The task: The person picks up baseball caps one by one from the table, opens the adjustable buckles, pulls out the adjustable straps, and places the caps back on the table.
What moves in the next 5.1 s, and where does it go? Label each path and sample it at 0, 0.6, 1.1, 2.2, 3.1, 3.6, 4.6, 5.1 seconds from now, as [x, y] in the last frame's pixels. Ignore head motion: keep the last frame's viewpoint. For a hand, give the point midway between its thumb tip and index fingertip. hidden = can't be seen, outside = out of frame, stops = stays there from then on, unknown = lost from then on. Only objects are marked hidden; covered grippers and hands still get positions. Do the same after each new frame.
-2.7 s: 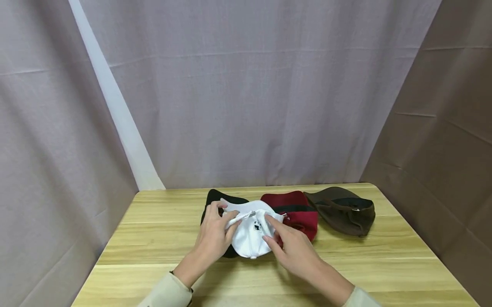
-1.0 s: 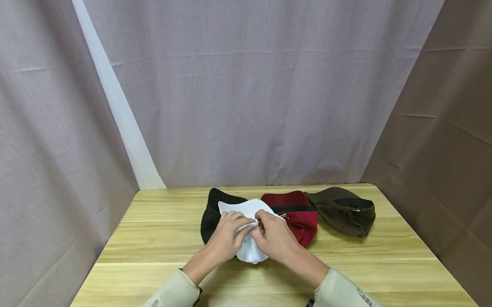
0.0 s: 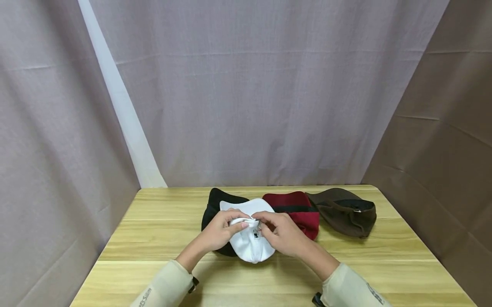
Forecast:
right hand: [263, 221] [262, 222] [256, 224] [261, 227] [255, 226] [258, 227] [262, 232] [259, 232]

